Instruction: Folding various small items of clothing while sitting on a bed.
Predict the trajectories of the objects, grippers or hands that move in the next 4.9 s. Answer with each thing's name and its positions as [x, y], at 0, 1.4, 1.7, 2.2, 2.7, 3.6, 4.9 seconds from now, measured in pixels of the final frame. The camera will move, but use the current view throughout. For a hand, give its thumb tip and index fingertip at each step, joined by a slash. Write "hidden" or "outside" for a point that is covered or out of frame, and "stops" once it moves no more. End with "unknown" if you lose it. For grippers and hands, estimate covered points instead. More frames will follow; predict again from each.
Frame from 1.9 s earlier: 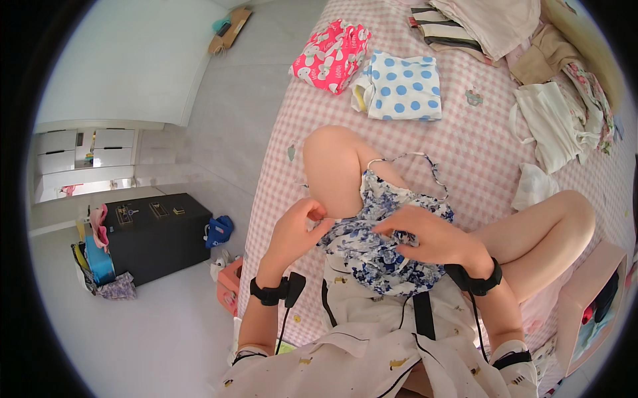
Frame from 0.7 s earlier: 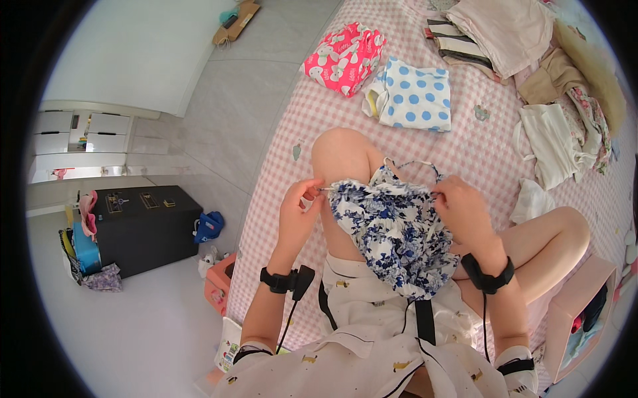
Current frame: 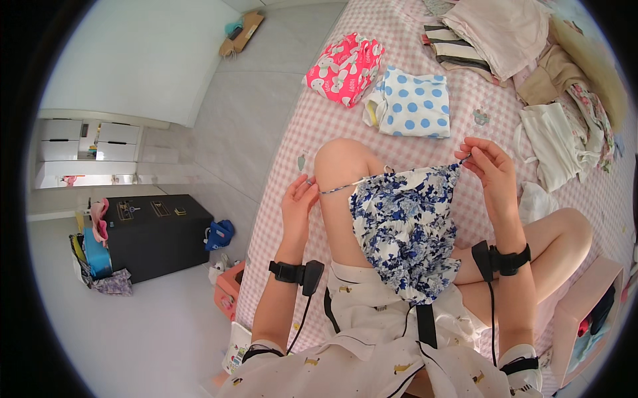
left hand: [315, 185]/[308, 175] [322, 152]/[321, 136] [398, 186]/[401, 172] [370, 185]/[373, 183] [377, 173]/[383, 156] [345, 188]/[341, 185] [317, 175]/[318, 168]
right hand: [477, 148]/[467, 139] [476, 152]/[469, 138] [484, 147]/[476, 138] [498, 143]/[492, 133] [495, 143]/[489, 134] [504, 145]/[502, 137] [469, 154]/[465, 149]

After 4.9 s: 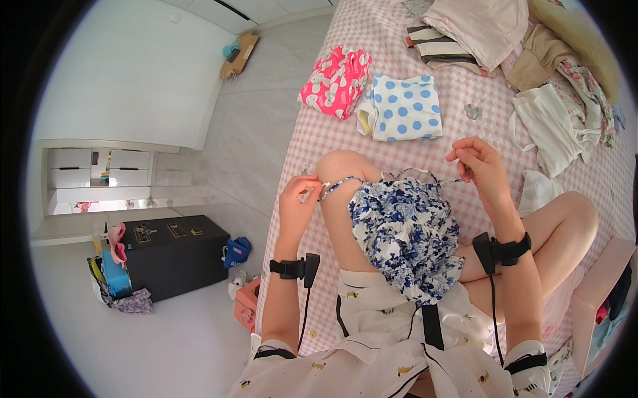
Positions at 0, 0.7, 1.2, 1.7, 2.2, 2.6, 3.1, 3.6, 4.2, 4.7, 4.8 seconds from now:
blue and white floral top: [407, 235] [407, 236] [417, 242] stops
left hand: [317, 188]/[318, 181] [322, 180]/[320, 174] [411, 187]/[413, 179] [408, 183]/[408, 177] [408, 182]/[404, 180] [408, 180]/[407, 179] [406, 179]/[408, 183] [408, 178]/[407, 179] [417, 182]/[417, 178] [414, 187]/[413, 181] [414, 187]/[412, 184]
right hand: [460, 150]/[456, 146] [446, 159]/[444, 155] [419, 181]/[419, 177] [416, 183]/[415, 183] [417, 189]/[418, 182] [419, 188]/[420, 183] [417, 187]/[413, 181] [423, 175]/[421, 173] [420, 182]/[419, 177] [423, 183]/[425, 177] [423, 183]/[425, 177]

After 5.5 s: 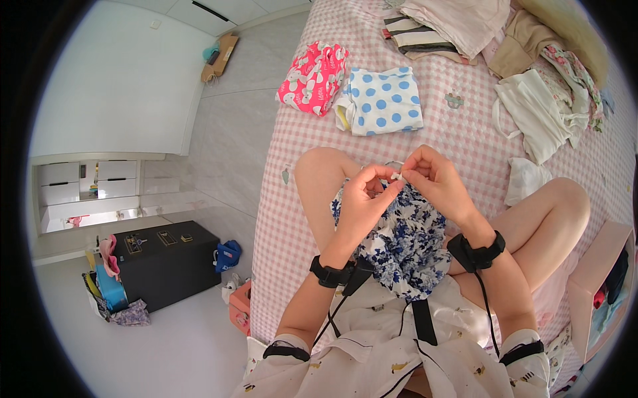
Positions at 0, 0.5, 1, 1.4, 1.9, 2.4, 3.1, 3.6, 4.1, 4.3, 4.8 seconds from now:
left hand: [401, 183]/[396, 177] [395, 180]/[392, 176] [392, 178]/[388, 169] [399, 177]/[395, 167] [399, 180]/[395, 172] [399, 177]/[394, 173] [397, 174]/[394, 170] [397, 173]/[394, 169] [395, 178]/[391, 173] [396, 178]/[392, 174] [398, 193]/[395, 193]

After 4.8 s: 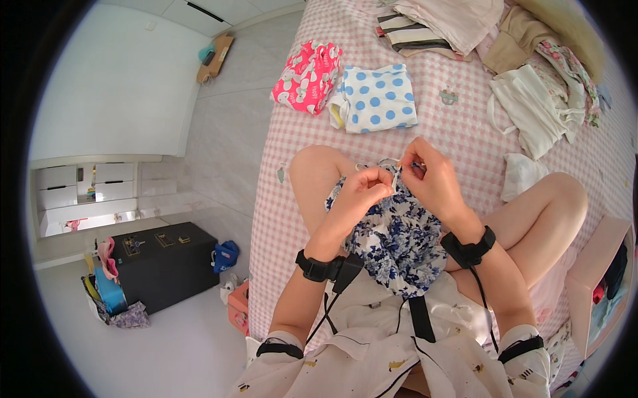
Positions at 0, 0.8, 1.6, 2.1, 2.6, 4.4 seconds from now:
left hand: [392, 190]/[390, 190] [393, 177]/[388, 171] [392, 187]/[388, 182] [382, 180]/[383, 171] [386, 180]/[386, 171] [385, 180]/[377, 169]
right hand: [407, 169]/[409, 161] [400, 170]/[396, 165] [402, 173]/[403, 168] [398, 173]/[391, 169] [396, 171]/[393, 172] [405, 160]/[404, 159]

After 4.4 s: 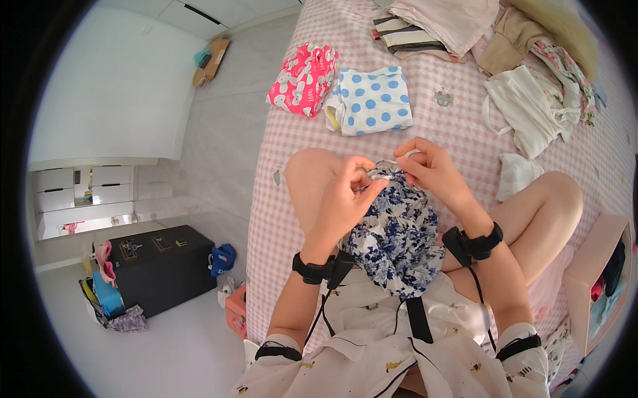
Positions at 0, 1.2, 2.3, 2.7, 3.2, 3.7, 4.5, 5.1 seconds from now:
blue and white floral top: [393, 235] [384, 230] [312, 142] [354, 226] [325, 201] [341, 204] [354, 220] [347, 218]
left hand: [381, 181]/[374, 170] [346, 224]/[325, 229] [256, 223]/[236, 212] [324, 304]/[311, 293] [281, 242]/[271, 238] [313, 264]/[306, 256] [301, 252]/[302, 252] [286, 239]/[282, 230]
right hand: [401, 162]/[400, 160] [398, 223]/[403, 199] [423, 192]/[407, 160] [395, 290]/[388, 279] [382, 223]/[374, 187] [387, 233]/[388, 189] [411, 244]/[413, 210] [412, 216]/[426, 197]

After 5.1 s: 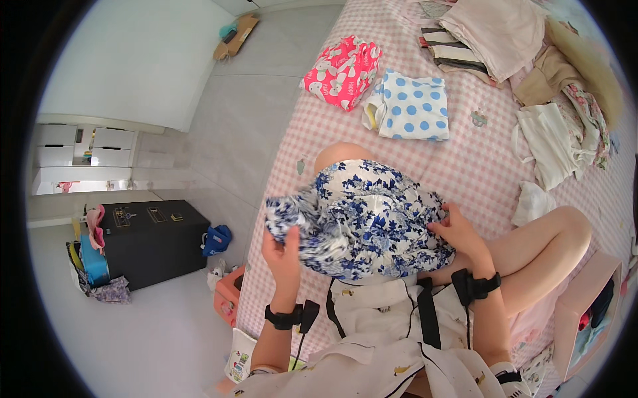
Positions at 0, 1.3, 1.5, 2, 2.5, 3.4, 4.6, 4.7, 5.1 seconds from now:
blue and white floral top: [369, 219] [347, 210] [347, 211] [334, 208] [389, 228] [408, 151] [409, 103] stops
white camisole: [548, 143] [548, 143] [548, 143] [548, 143] [548, 143] [548, 143] [538, 138] [532, 133] [530, 127]
left hand: [305, 232]/[302, 223] [302, 240]/[307, 233] [295, 225]/[308, 221] [306, 227]/[294, 209] [360, 238]/[351, 223] [388, 137]/[394, 129] [376, 164]/[387, 162] [374, 173]/[385, 170] [389, 179]/[396, 171]
right hand: [430, 226]/[444, 209] [369, 230]/[380, 186] [390, 222]/[396, 182] [390, 219]/[401, 195] [397, 215]/[398, 200] [435, 185]/[435, 166] [546, 115]/[557, 111] [548, 135]/[556, 127] [539, 110]/[537, 105]

